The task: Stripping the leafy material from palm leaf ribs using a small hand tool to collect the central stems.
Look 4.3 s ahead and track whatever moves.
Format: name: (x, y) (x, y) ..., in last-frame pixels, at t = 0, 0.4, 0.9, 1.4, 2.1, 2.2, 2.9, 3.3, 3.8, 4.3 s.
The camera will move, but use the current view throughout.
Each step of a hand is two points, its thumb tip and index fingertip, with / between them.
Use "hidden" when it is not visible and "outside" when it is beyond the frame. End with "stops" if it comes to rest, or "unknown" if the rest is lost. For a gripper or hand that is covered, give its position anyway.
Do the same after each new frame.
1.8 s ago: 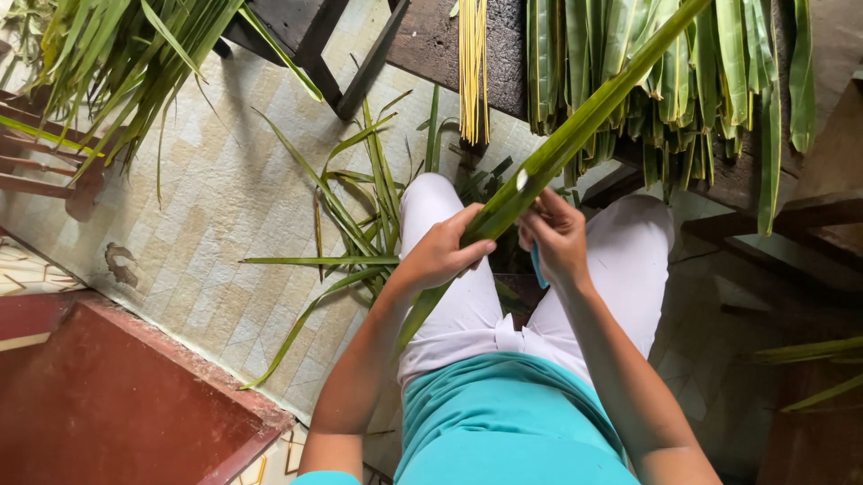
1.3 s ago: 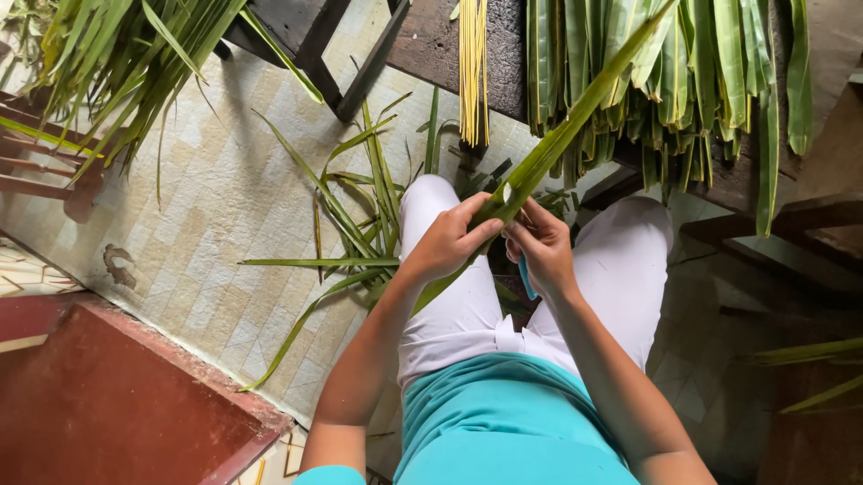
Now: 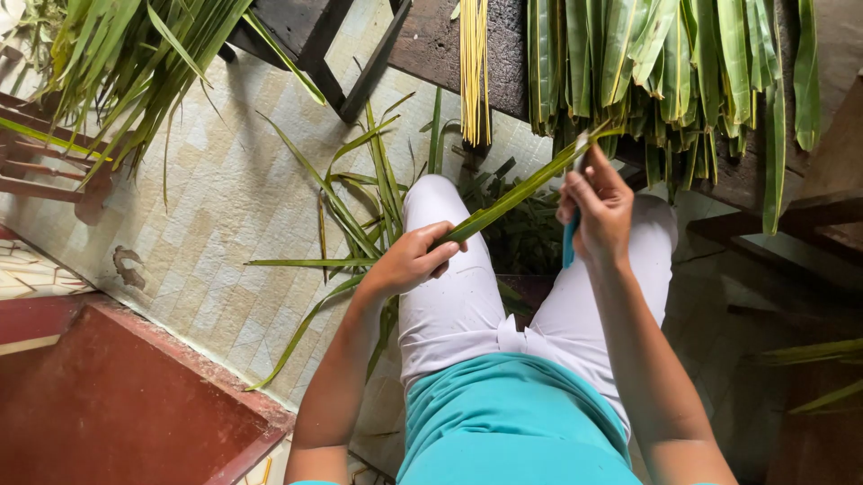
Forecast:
long green palm leaf: (465, 228) (413, 207) (401, 161) (484, 204) (467, 242) (462, 248) (469, 229) (495, 216) (468, 250) (457, 242)
small knife with teal handle: (573, 216) (570, 214) (535, 239) (514, 262) (554, 232) (562, 229) (549, 245) (520, 269) (565, 232) (574, 238)
left hand: (454, 245)/(459, 252) (410, 199)/(428, 215) (401, 169)/(407, 174) (482, 212)/(489, 221) (459, 256)/(462, 270) (454, 262)/(458, 275) (465, 240)/(471, 249) (490, 224)/(496, 236) (458, 262)/(461, 277) (453, 258)/(462, 259)
right hand: (572, 171)/(593, 136) (571, 170)/(590, 134) (517, 201)/(526, 164) (503, 228)/(505, 191) (552, 191)/(558, 153) (559, 185)/(566, 147) (546, 203)/(560, 157) (515, 238)/(518, 202) (566, 192)/(571, 153) (577, 186)/(588, 143)

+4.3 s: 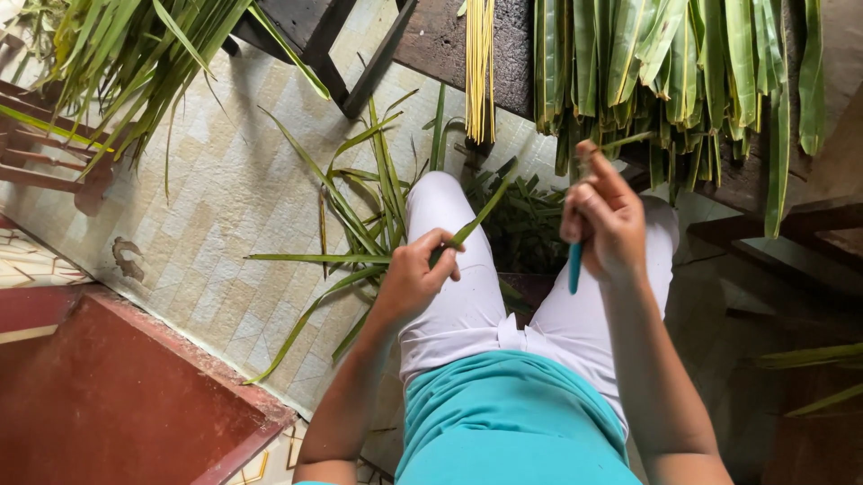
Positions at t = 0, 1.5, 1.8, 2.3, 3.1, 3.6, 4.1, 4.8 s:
long green palm leaf: (458, 238) (475, 241) stops
small knife with teal handle: (576, 236) (530, 285) (529, 285) (532, 286) (534, 286) (535, 287) (536, 291) (544, 295)
left hand: (454, 255)/(463, 255) (497, 215)/(510, 207) (502, 219)/(507, 210) (505, 223)/(509, 218) (495, 222)/(512, 211) (506, 226)/(507, 218) (512, 227)/(516, 223) (504, 221)/(510, 215)
right hand: (580, 183)/(590, 140) (524, 244)/(521, 202) (518, 248)/(516, 205) (520, 249)/(515, 206) (525, 246)/(522, 208) (523, 252)/(520, 211) (527, 256)/(521, 213) (529, 257)/(523, 212)

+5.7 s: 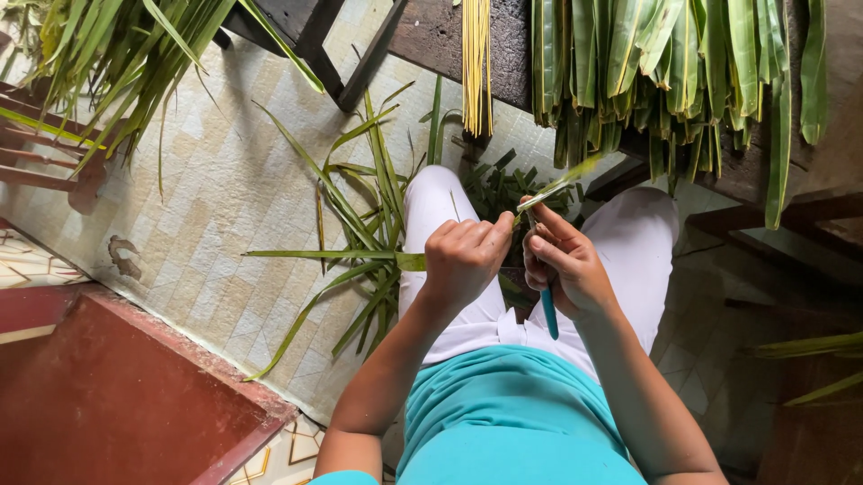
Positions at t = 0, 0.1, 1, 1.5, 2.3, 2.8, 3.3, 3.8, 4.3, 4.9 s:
long green palm leaf: (475, 242) (473, 243) (465, 263) (449, 281) (472, 255) (457, 284) (445, 283) (473, 241) (469, 263) (465, 254)
small knife with teal handle: (543, 283) (542, 283) (543, 271) (571, 243) (524, 295) (550, 264) (580, 248) (523, 296) (552, 269) (555, 281)
left hand: (508, 222)/(508, 216) (505, 224)/(506, 218) (493, 245)/(495, 239) (470, 258)/(473, 255) (496, 239)/(499, 239) (480, 266)/(485, 268) (466, 271)/(468, 275) (493, 231)/(494, 244) (491, 256)/(492, 268) (481, 239)/(487, 228)
right hand: (533, 241)/(528, 197) (531, 241)/(528, 198) (540, 227)/(537, 183) (586, 191)/(596, 150) (515, 258)/(511, 216) (549, 221)/(550, 181) (592, 196)/(600, 159) (513, 262)/(513, 218) (552, 226)/(552, 182) (542, 255)/(544, 205)

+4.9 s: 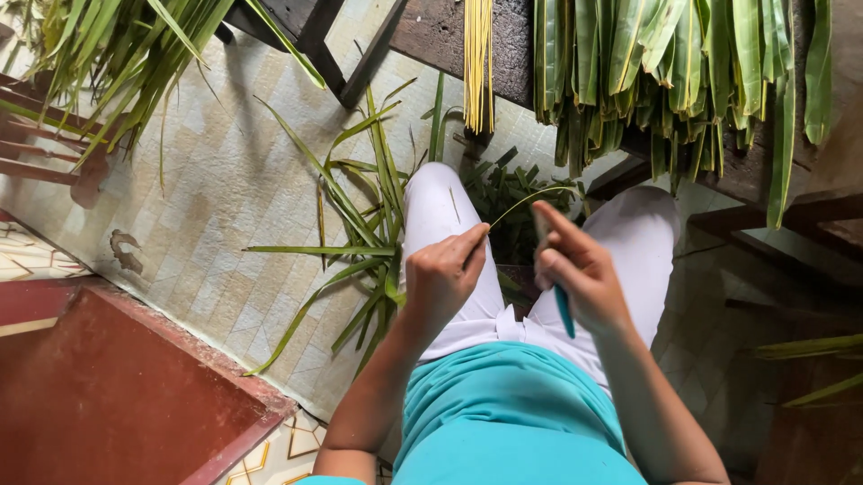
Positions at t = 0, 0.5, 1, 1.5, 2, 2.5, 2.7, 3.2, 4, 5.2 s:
long green palm leaf: (465, 253) (472, 258) (454, 279) (461, 263) (465, 261) (453, 267) (459, 256) (467, 263) (479, 250) (491, 238)
small knife with teal handle: (556, 280) (533, 290) (579, 254) (526, 300) (526, 293) (593, 251) (541, 296) (549, 277) (527, 291) (562, 266)
left hand: (482, 237)/(488, 226) (495, 241)/(498, 228) (474, 261)/(477, 253) (478, 243)/(484, 230) (480, 243)/(490, 229) (469, 248)/(474, 236) (475, 237)/(485, 223) (485, 244)/(497, 229) (495, 245)/(500, 245) (485, 250)/(494, 252)
right hand: (543, 254)/(545, 203) (521, 253)/(519, 212) (575, 213)/(583, 170) (509, 272)/(509, 223) (507, 264)/(504, 225) (597, 207)/(610, 161) (525, 267)/(532, 217) (537, 241)/(541, 200) (517, 263)/(516, 220) (558, 227)/(556, 182)

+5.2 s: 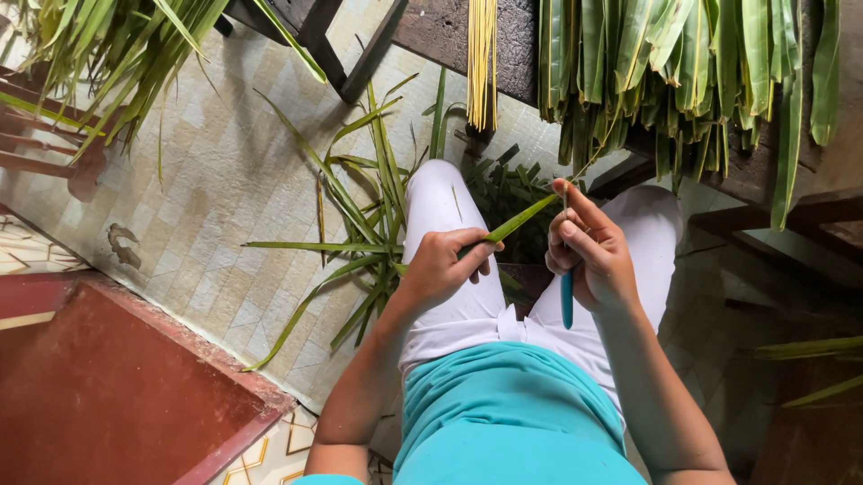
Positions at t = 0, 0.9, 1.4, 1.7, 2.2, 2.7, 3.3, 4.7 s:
small knife with teal handle: (566, 265) (529, 293) (532, 287) (532, 298) (540, 298) (543, 301) (547, 285) (554, 274)
left hand: (489, 248)/(498, 250) (502, 231)/(512, 216) (501, 225)/(509, 218) (493, 218)/(507, 209) (503, 227)/(512, 216) (500, 223)/(514, 214) (508, 225)/(509, 215) (509, 229)/(511, 221)
right hand: (563, 226)/(561, 181) (516, 253)/(507, 207) (520, 247)/(513, 207) (519, 257)/(513, 207) (527, 257)/(517, 207) (529, 263)/(520, 242) (531, 251)/(529, 204) (539, 236)/(535, 195)

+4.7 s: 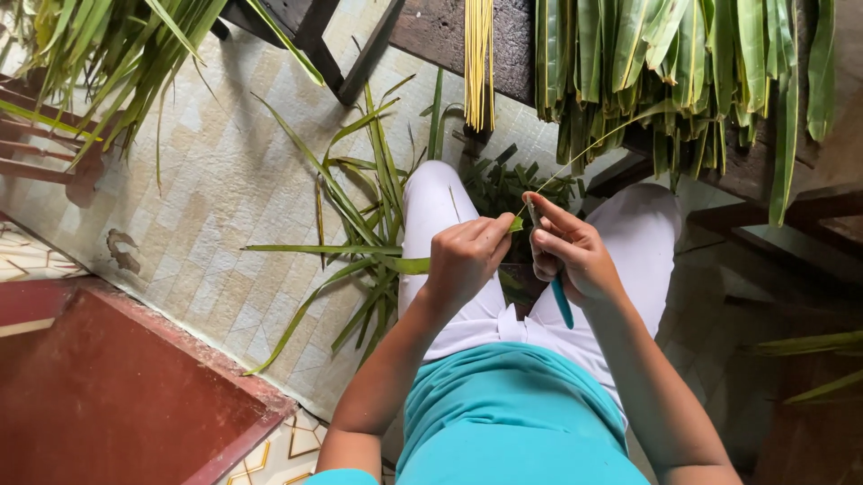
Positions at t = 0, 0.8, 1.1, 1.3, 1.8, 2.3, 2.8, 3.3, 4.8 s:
long green palm leaf: (492, 237) (482, 234) (480, 247) (473, 246) (478, 251) (481, 244) (471, 248) (470, 248) (490, 224)
small knife with teal handle: (553, 272) (531, 289) (576, 254) (574, 262) (579, 254) (537, 291) (562, 276) (582, 251) (542, 275)
left hand: (508, 227)/(509, 219) (497, 228)/(500, 229) (494, 244)/(497, 243) (488, 233)/(487, 227) (489, 240)/(487, 235) (495, 233)/(496, 225) (488, 239)/(488, 238) (486, 242)/(490, 240) (488, 237)/(489, 250)
right hand: (538, 234)/(534, 194) (518, 258)/(513, 213) (573, 208)/(573, 162) (563, 217)/(564, 167) (571, 203)/(571, 161) (524, 254)/(515, 210) (550, 237)/(546, 185) (584, 200)/(583, 152) (535, 240)/(536, 197)

